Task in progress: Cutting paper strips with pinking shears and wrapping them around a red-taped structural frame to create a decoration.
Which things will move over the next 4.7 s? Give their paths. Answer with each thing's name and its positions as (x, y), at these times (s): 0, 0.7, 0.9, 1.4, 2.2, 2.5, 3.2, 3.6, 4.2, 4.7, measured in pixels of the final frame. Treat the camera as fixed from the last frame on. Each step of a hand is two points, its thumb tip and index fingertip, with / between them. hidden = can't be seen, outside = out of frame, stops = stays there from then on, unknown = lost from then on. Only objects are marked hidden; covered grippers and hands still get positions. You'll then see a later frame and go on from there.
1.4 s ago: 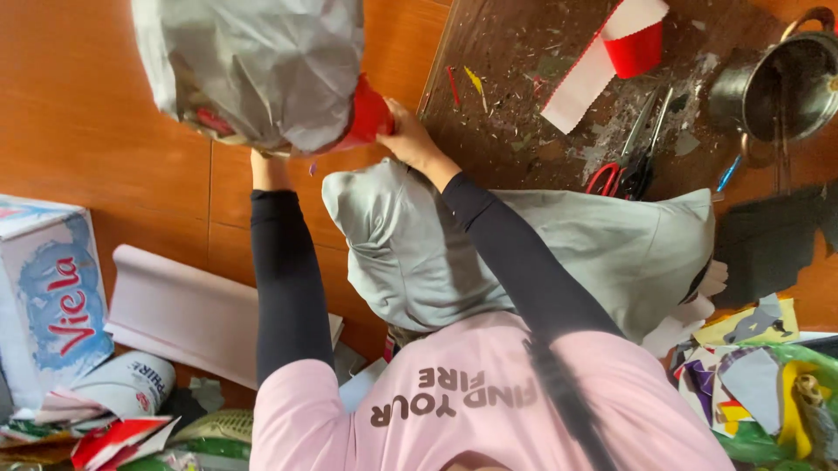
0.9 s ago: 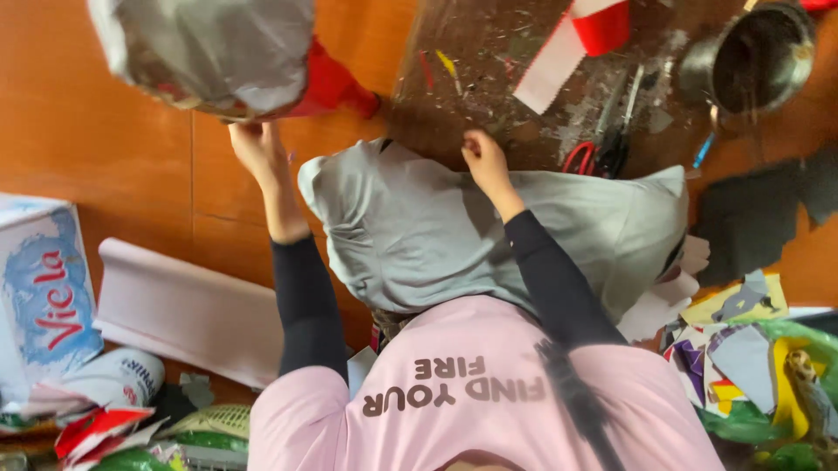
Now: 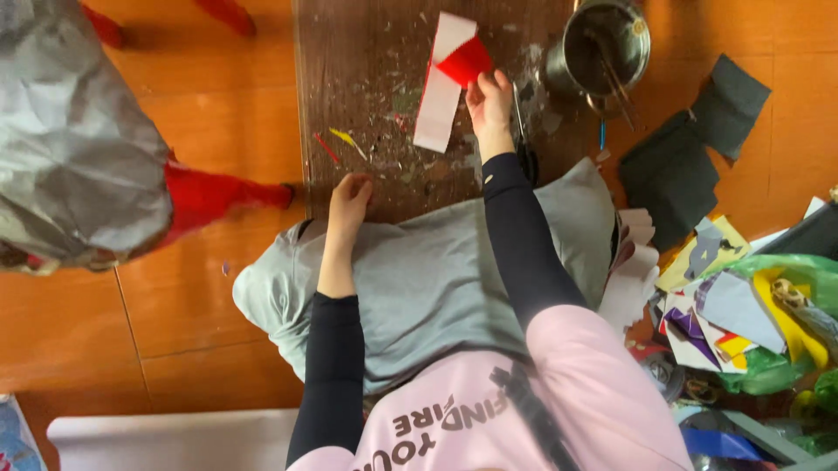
red and white zigzag-edged paper strip: (445, 79) (442, 55) (443, 59) (421, 84) (416, 282) (411, 253) (377, 221) (372, 214) (384, 236) (387, 245)
red-handled pinking shears: (488, 141) (488, 141) (488, 141) (488, 141) (488, 141) (488, 141) (488, 141) (488, 141) (507, 151) (481, 265)
black-handled scissors: (522, 144) (522, 144) (522, 144) (522, 144) (522, 144) (522, 144) (522, 144) (535, 117) (553, 149) (553, 149)
left hand: (368, 182)/(371, 178) (373, 176)/(374, 171) (372, 173)/(373, 170) (382, 159)/(374, 146) (393, 225)/(390, 213) (383, 213)/(376, 202) (327, 175)/(344, 150) (342, 187)/(350, 159) (365, 181)/(362, 176) (385, 196)/(375, 171)
right hand: (483, 72)/(492, 61) (474, 41)/(469, 30) (473, 17)/outside (445, 63)/(449, 61) (426, 231)/(418, 214) (408, 229)/(392, 209) (494, 157)/(497, 141) (526, 151)/(529, 128) (506, 155)/(514, 122) (494, 285)/(475, 260)

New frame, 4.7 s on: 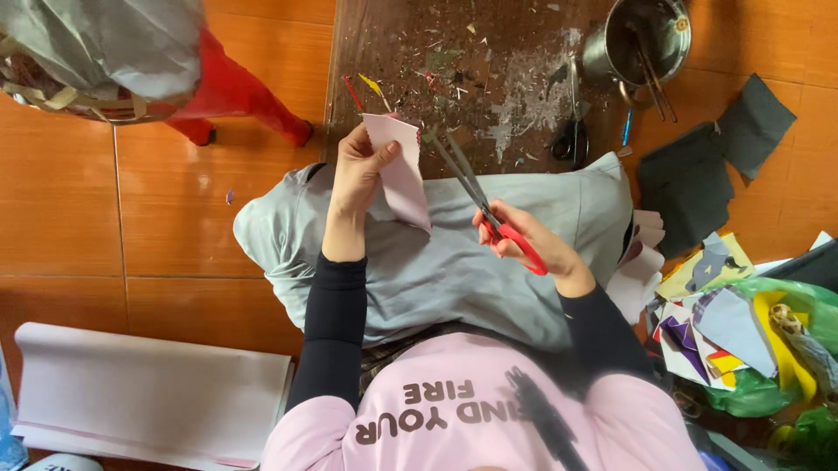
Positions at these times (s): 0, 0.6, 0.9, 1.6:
red and white zigzag-edged paper strip: (403, 170) (425, 182) (431, 182) (432, 148)
red-handled pinking shears: (490, 215) (503, 212) (495, 203) (461, 159)
left hand: (397, 145)/(391, 118) (424, 177)/(427, 125) (433, 185)/(445, 142) (408, 150)/(412, 141)
right hand: (492, 249)/(476, 225) (518, 230)/(477, 231) (501, 217)/(475, 230) (470, 150)/(484, 123)

